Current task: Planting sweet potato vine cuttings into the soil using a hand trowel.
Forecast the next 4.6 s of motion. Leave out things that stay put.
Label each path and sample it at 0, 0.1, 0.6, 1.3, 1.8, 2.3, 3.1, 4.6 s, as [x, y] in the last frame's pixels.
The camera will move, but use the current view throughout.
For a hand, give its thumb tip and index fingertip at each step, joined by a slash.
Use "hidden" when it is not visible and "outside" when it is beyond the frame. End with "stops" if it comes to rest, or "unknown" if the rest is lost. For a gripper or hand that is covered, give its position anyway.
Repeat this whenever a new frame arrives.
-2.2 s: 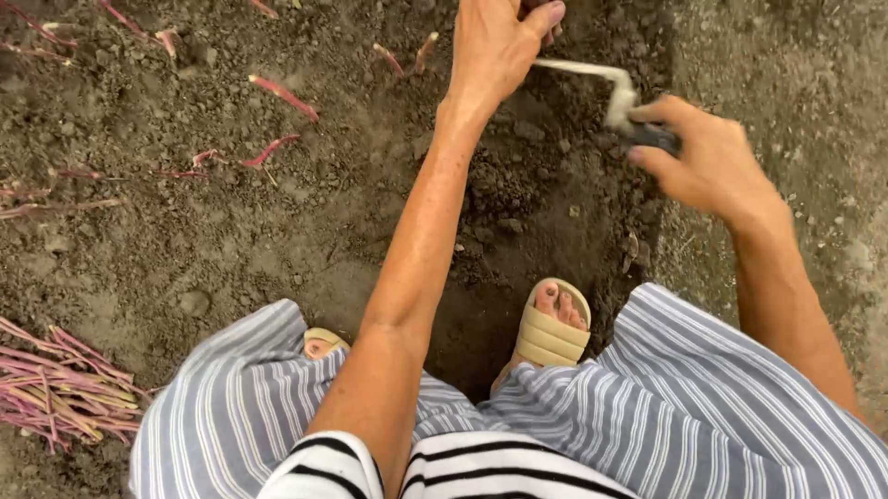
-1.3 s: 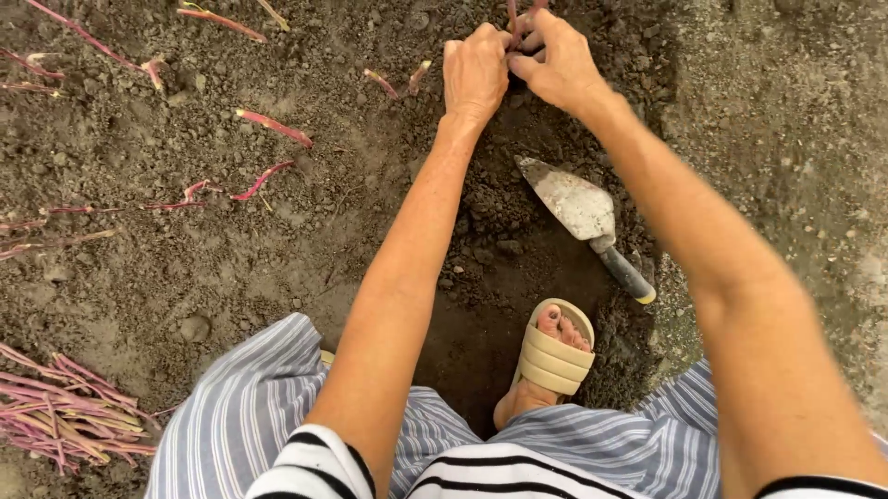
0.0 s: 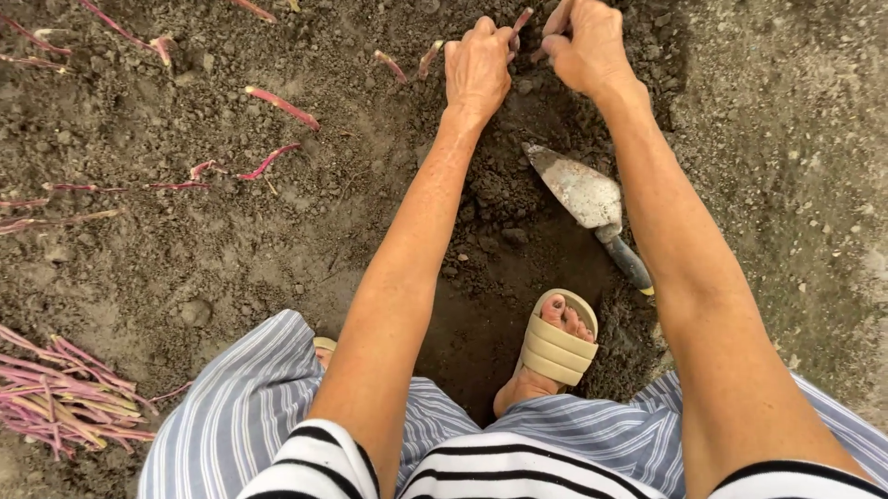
long reddish sweet potato vine cutting: [552, 36] [559, 21] [564, 26] [579, 28] [577, 28] [552, 34] stops
left hand: [501, 53]/[509, 46] [499, 48]/[509, 40] [511, 42]/[503, 36] [480, 53]/outside [496, 74]/[480, 16] [493, 70]/[494, 15] [513, 72]/[503, 29] [482, 50]/outside
right hand: [551, 38]/[550, 38] [539, 57]/[539, 51] [527, 62]/[532, 57] [530, 68]/[530, 65] [534, 67]/[531, 60] unknown

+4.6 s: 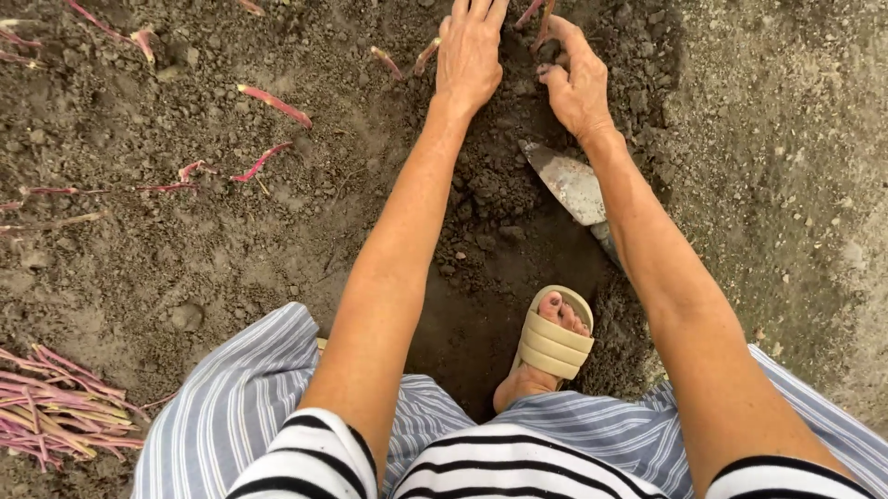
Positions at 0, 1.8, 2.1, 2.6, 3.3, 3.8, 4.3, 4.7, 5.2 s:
metal hand trowel with dark handle: [576, 194] [576, 194] [576, 194] [576, 194] [573, 221] [536, 151] [443, 263] [465, 258] [518, 254]
left hand: [473, 47]/outside [491, 84]/[514, 53] [489, 119]/[502, 105] [419, 154]/[425, 154] [508, 142]/[515, 131] [444, 205]/[424, 174] [436, 226]/[394, 198] [400, 246]/[384, 218] [394, 220]/[385, 214]
right hand: [556, 68]/[546, 20] [559, 81]/[569, 39] [496, 227]/[508, 142] [450, 244]/[416, 208] [594, 267]/[612, 226] [547, 219]/[553, 193] [496, 262]/[463, 214] [552, 294]/[530, 234] [588, 323]/[567, 266]

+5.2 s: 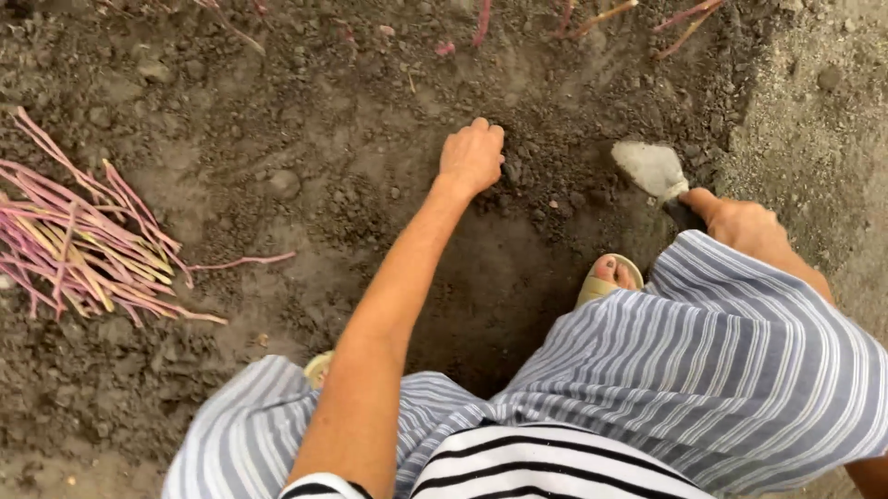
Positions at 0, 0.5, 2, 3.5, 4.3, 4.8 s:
metal hand trowel with dark handle: [658, 176] [627, 152] [632, 216] [713, 130] [568, 109] [758, 161]
left hand: [501, 156]/[492, 149] [484, 161]/[490, 157] [475, 153]/[486, 143] [473, 191]/[488, 147] [496, 186]/[480, 172] [501, 179]/[486, 184]
right hand: [699, 244]/[679, 203] [658, 213]/[643, 177] [614, 265]/[632, 237] [705, 196]/[710, 157] [583, 170]/[573, 130] [756, 214]/[753, 176]

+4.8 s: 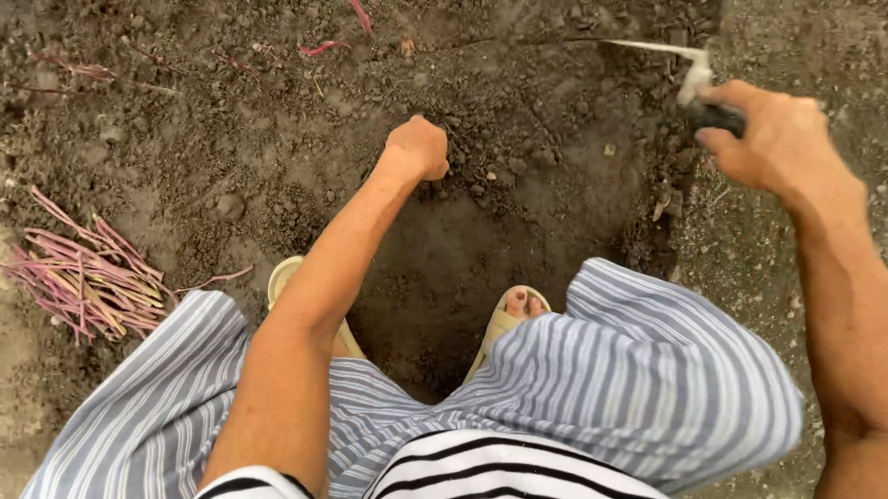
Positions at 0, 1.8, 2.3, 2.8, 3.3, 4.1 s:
metal hand trowel with dark handle: [691, 75] [473, 42] [506, 41] [550, 35] [493, 55] [550, 50]
pair of short pink and yellowish vine cuttings: hidden outside outside hidden hidden [459, 18]
left hand: [442, 161]/[427, 170] outside outside [459, 3]/outside unknown
right hand: [705, 141]/[702, 94] [516, 111]/[491, 79] [538, 102]/[525, 70] [556, 74]/[557, 44] [510, 125]/[501, 89] [567, 93]/[567, 70]

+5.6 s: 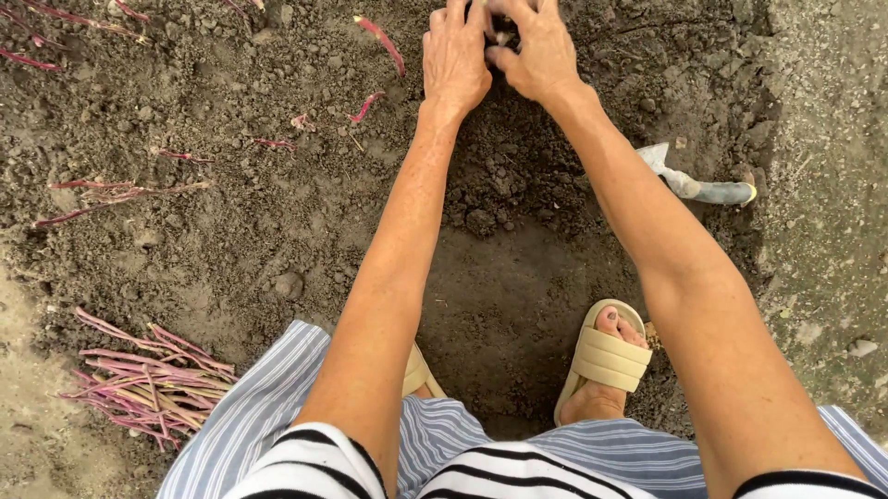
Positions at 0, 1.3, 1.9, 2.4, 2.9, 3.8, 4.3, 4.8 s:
long reddish sweet potato vine cutting: hidden outside hidden hidden hidden hidden hidden [685, 57]
pair of short pink and yellowish vine cuttings: [497, 36] [504, 18] [518, 8] stops
left hand: [472, 62]/outside [480, 51]/[483, 49] [501, 97]/[492, 50] [527, 108]/[481, 66] [514, 129]/[483, 104] [495, 95]/[474, 48] [491, 107]/[473, 48] [642, 74]/[626, 16]
right hand: [498, 49]/[494, 5] [510, 55]/[503, 30] [818, 87]/[792, 73] [670, 23]/outside [528, 150]/[527, 87] [579, 26]/[575, 22] unknown

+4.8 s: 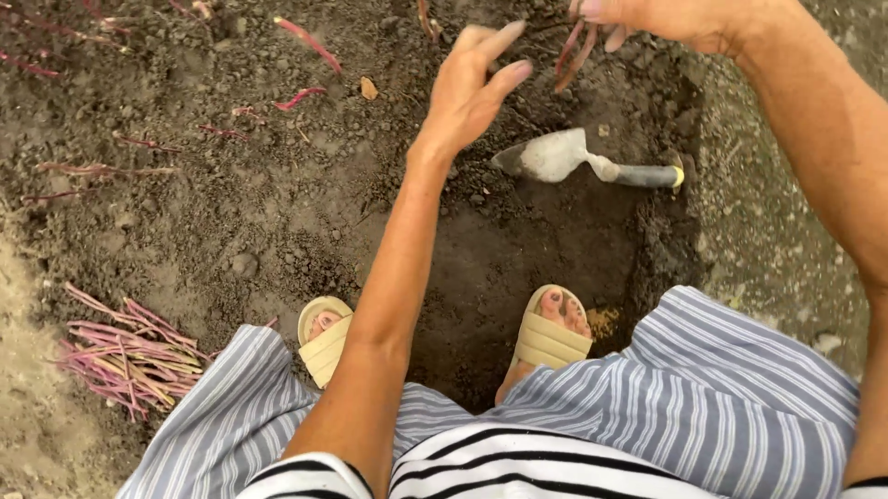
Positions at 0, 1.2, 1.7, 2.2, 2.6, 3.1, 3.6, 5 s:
metal hand trowel with dark handle: [583, 159] [614, 118] [575, 31] [585, 74] [575, 75] [598, 31] [605, 46] outside
pink sweet potato vine cutting: [568, 47] [536, 18] [539, 31] [541, 42] [476, 25] [499, 36] [457, 43] [460, 54]
long reddish sweet potato vine cutting: [579, 58] [582, 28] outside [541, 14] [472, 16] [492, 17] [457, 39] [456, 44]
left hand: [527, 71]/[519, 24] [583, 48]/[594, 39] outside/[385, 17] [548, 89]/[549, 86] [502, 65]/[504, 61] [518, 75]/[522, 71] [488, 80]/[493, 84] [482, 84]/[490, 80]
right hand: [584, 11]/[575, 6] [680, 148]/[662, 108] [612, 18]/[604, 17] [634, 82]/[648, 58] [640, 105]/[640, 123] [669, 70]/[677, 46] [643, 83]/[635, 71] [681, 49]/[670, 30]

